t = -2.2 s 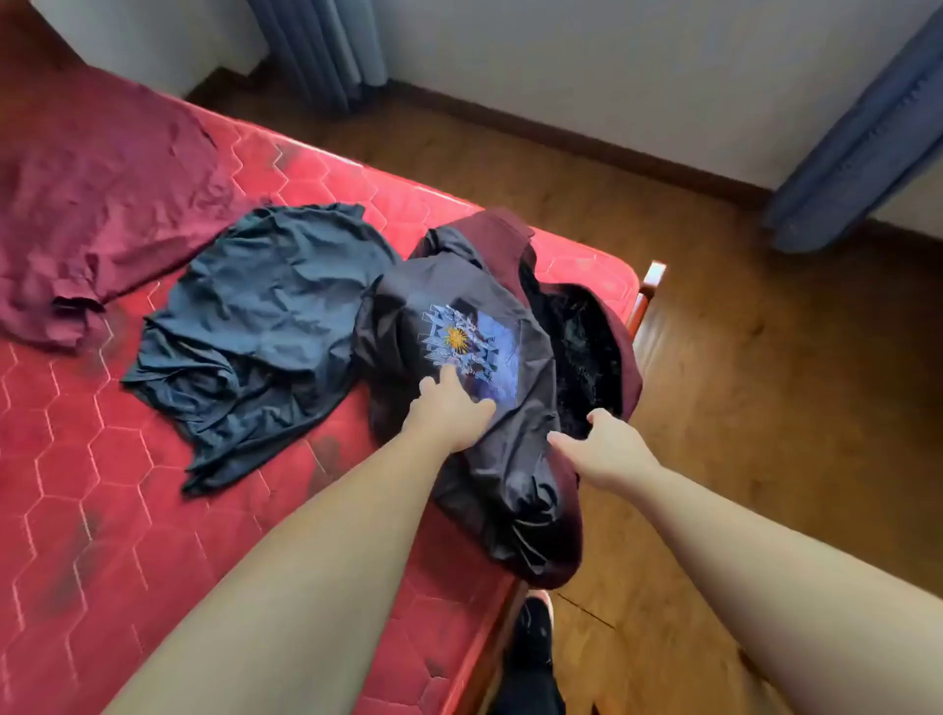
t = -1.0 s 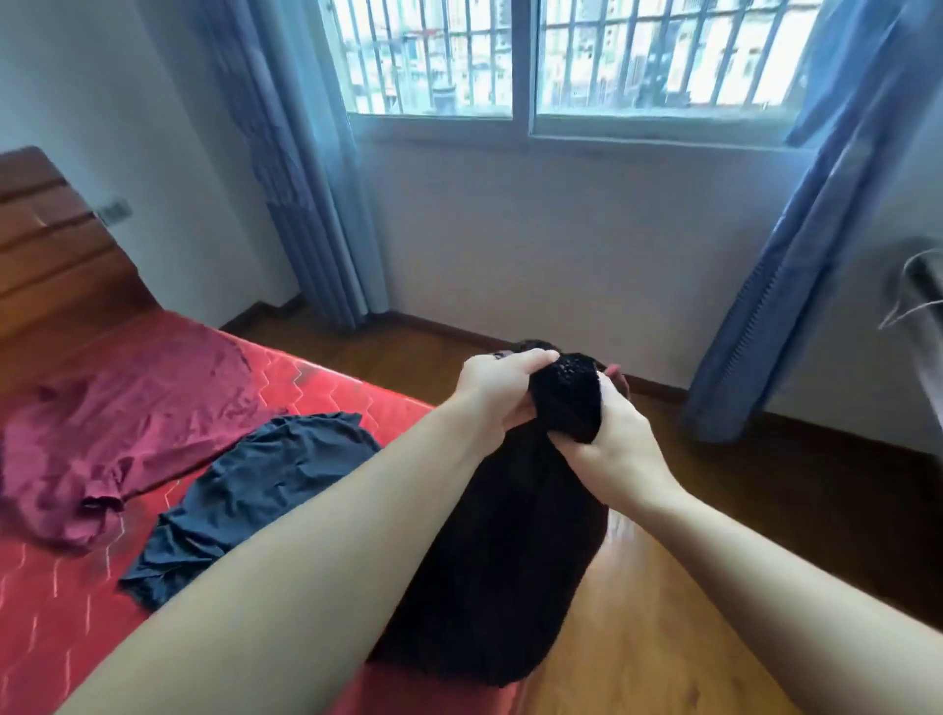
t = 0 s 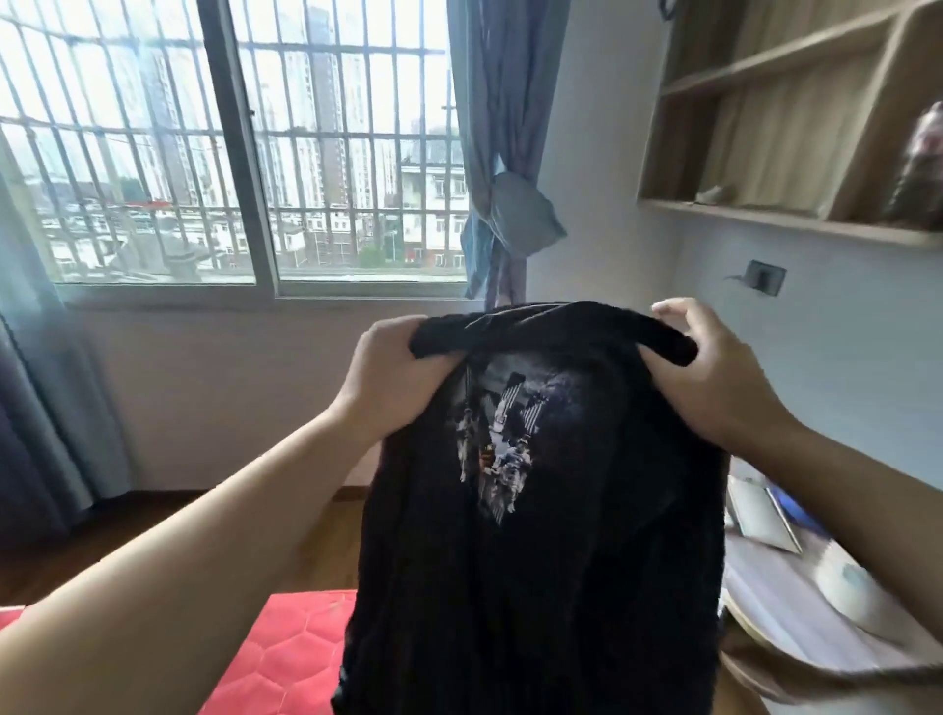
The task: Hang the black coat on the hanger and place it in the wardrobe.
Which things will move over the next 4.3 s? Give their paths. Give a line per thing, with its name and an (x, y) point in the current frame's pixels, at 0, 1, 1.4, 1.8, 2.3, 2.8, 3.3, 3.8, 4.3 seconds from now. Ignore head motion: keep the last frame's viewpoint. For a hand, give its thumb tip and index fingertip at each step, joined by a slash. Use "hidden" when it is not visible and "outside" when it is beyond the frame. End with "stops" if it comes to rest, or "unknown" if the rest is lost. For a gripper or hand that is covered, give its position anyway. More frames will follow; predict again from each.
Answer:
left hand: (463, 347)/(473, 338) outside unknown

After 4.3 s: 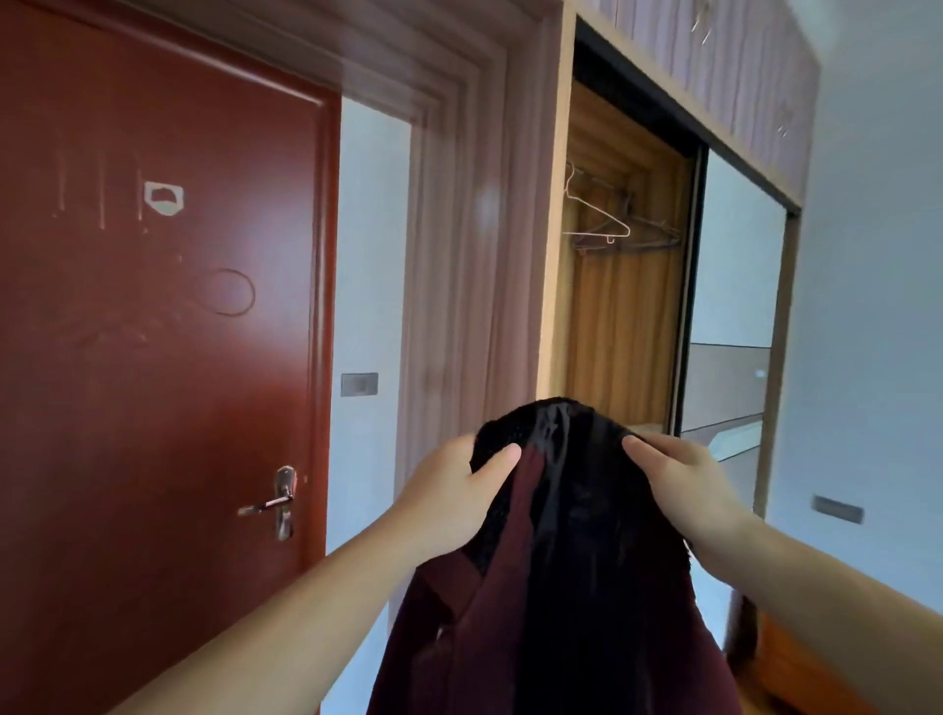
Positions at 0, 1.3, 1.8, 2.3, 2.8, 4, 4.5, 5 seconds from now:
maroon coat with black lining: (560, 604) (645, 352) (636, 346) (603, 317) (585, 312) (571, 310) (574, 346) (653, 405)
pink wire hanger: (585, 218) (585, 218) (585, 218) (585, 218) (585, 224) (571, 249) (595, 301) (673, 374)
left hand: (517, 441)/(522, 466) (667, 358)/(637, 326) (643, 330)/(629, 320) (613, 287)/(604, 279) (595, 287)/(588, 278) (579, 286)/(573, 280) (577, 306)/(574, 301) (673, 370)/(658, 351)
right hand: (622, 438)/(600, 457) (643, 309)/(634, 311) (632, 288)/(624, 292) (615, 249)/(611, 251) (609, 244)/(617, 228) (576, 251)/(576, 257) (591, 276)/(589, 285) (649, 343)/(656, 341)

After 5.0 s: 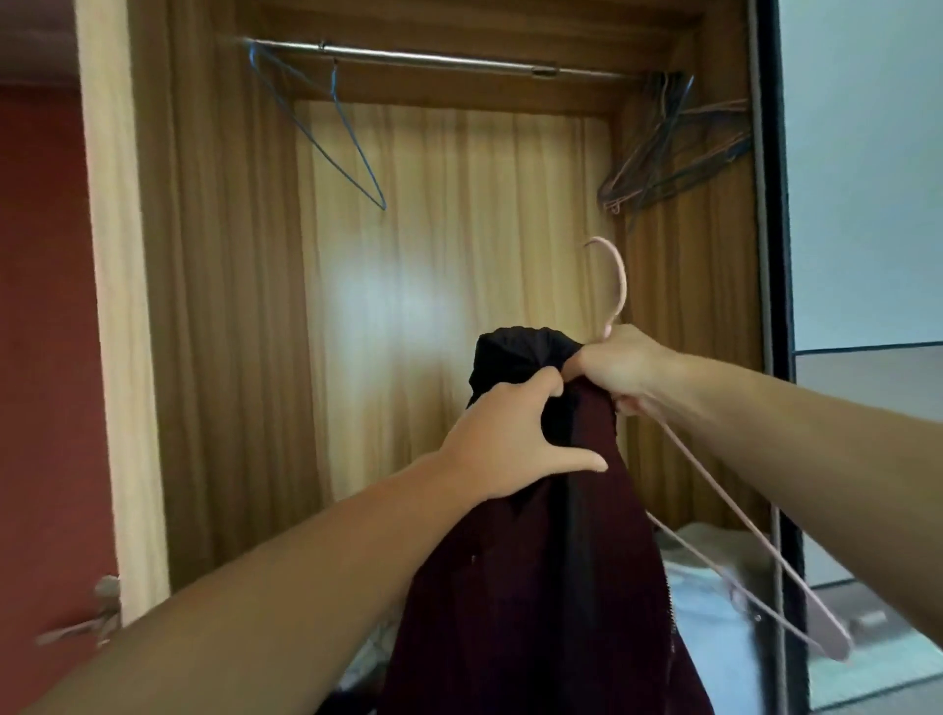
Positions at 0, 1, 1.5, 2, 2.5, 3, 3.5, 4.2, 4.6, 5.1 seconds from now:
maroon coat with black lining: (538, 575) outside outside hidden hidden outside hidden hidden hidden hidden
pink wire hanger: (656, 464) outside outside hidden hidden hidden hidden hidden hidden hidden
left hand: (611, 463)/(564, 402) outside outside outside outside outside outside unknown
right hand: (567, 378)/(580, 371) outside outside outside unknown

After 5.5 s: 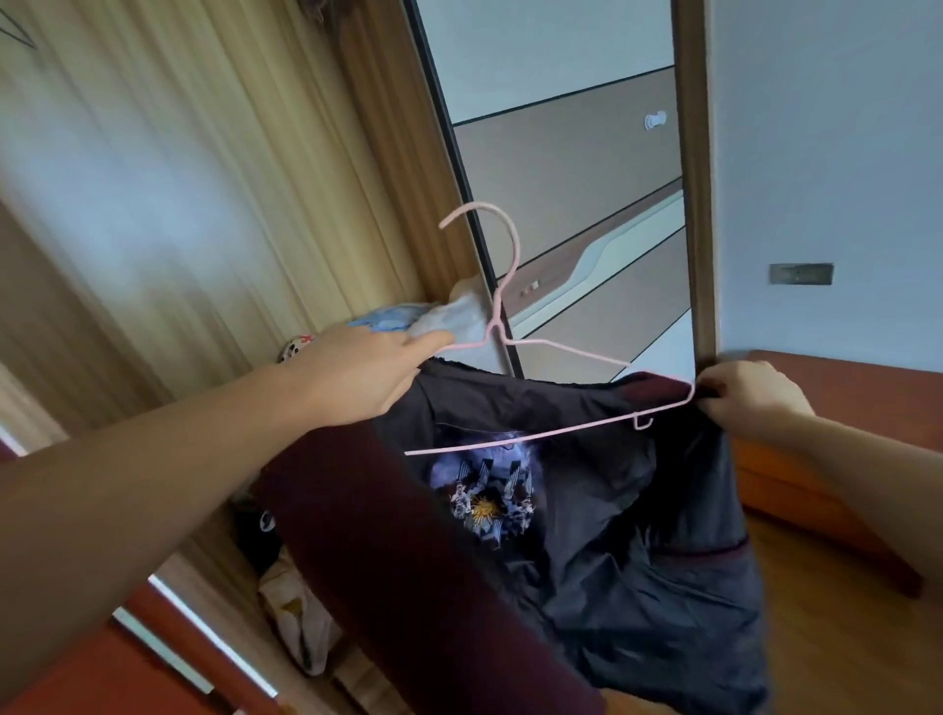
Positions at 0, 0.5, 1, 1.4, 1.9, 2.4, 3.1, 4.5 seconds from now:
maroon coat with black lining: (523, 560) (536, 534) (571, 498) (525, 500) (515, 514) (505, 505) (544, 501) (461, 439)
pink wire hanger: (504, 388) (506, 377) (529, 345) (511, 340) (470, 377) (468, 380) (482, 361) (339, 326)
left hand: (411, 369)/(449, 340) (420, 364)/(429, 348) (457, 323)/(486, 313) (417, 310)/(438, 297) (338, 396)/(338, 329) (319, 317)/(336, 313) (422, 287)/(436, 288) (296, 268)/(301, 275)
right hand: (699, 401)/(692, 400) (633, 312)/(629, 284) (570, 282)/(562, 254) (505, 273)/(527, 286) (427, 288)/(459, 324) (433, 298)/(423, 333) (397, 268)/(413, 274) (433, 267)/(456, 298)

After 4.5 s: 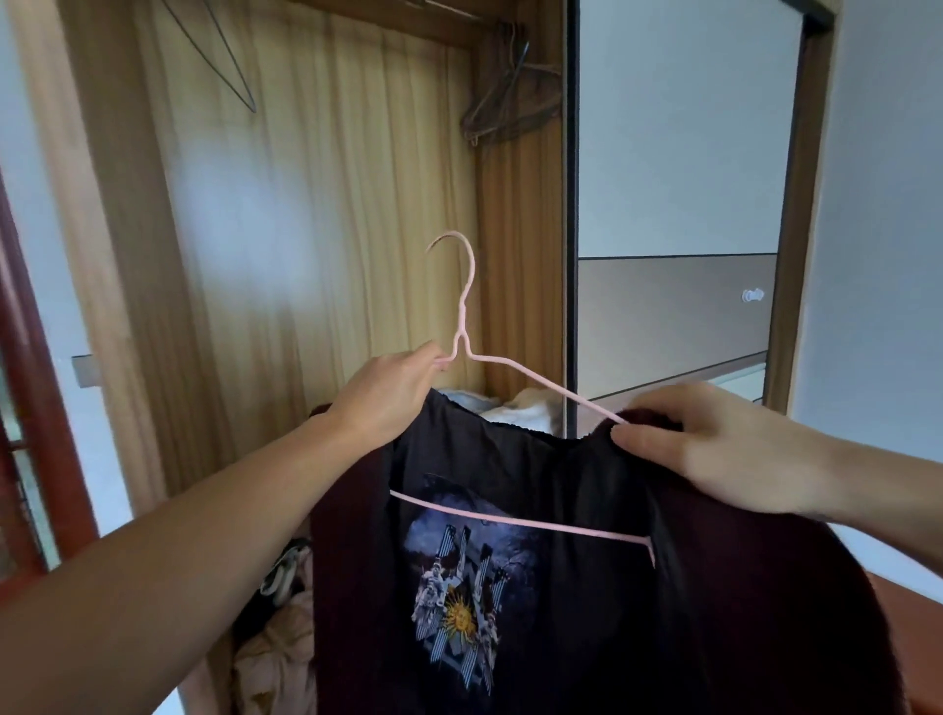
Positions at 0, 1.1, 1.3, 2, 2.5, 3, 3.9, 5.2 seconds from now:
maroon coat with black lining: (575, 604) (517, 291) (492, 250) (443, 206) (441, 186) (424, 176) (449, 189) (467, 217)
pink wire hanger: (471, 435) (444, 43) outside (393, 16) (404, 32) (386, 47) (395, 69) (407, 81)
left hand: (435, 361)/(433, 366) (574, 85)/(498, 24) (584, 88)/outside (488, 131)/(433, 31) (480, 129)/(448, 54) (454, 128)/(426, 63) (476, 120)/(437, 74) (462, 148)/(431, 115)
right hand: (608, 419)/(618, 455) outside/(563, 11) outside outside/(455, 5) (447, 27)/(456, 33) (419, 42)/(428, 45) (433, 57)/(439, 51) (438, 80)/(448, 47)

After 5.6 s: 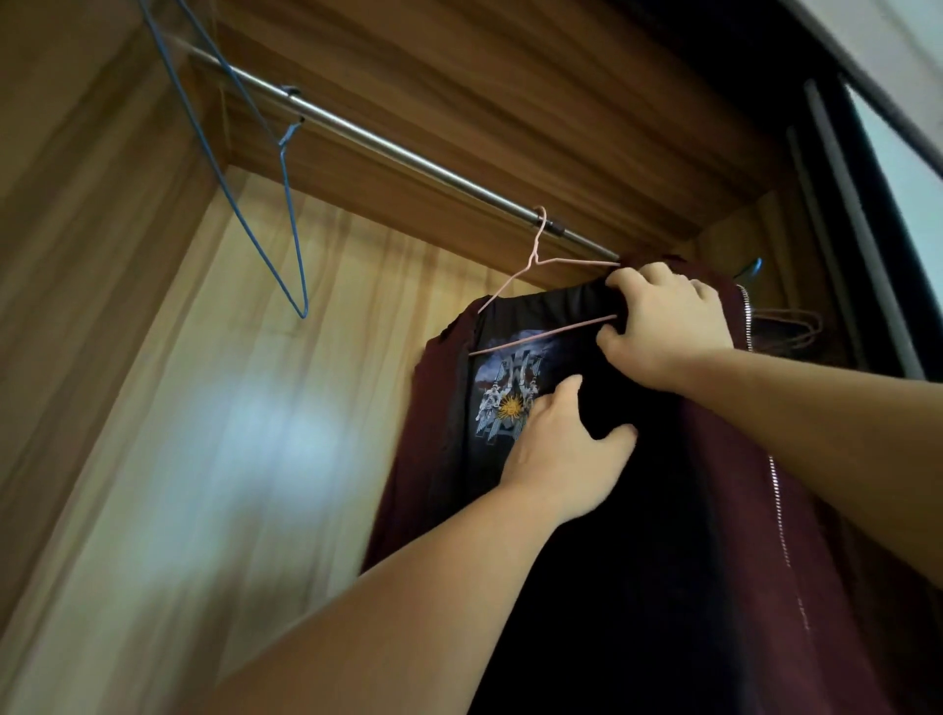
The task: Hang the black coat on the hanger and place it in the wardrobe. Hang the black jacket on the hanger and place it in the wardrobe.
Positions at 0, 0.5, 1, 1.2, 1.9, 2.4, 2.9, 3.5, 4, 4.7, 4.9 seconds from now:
left hand: (631, 420)/(579, 362) (487, 594)/(474, 491) outside/(562, 688) outside unknown
right hand: (600, 329)/(609, 285) (612, 486)/(610, 416) outside/(788, 666) outside unknown

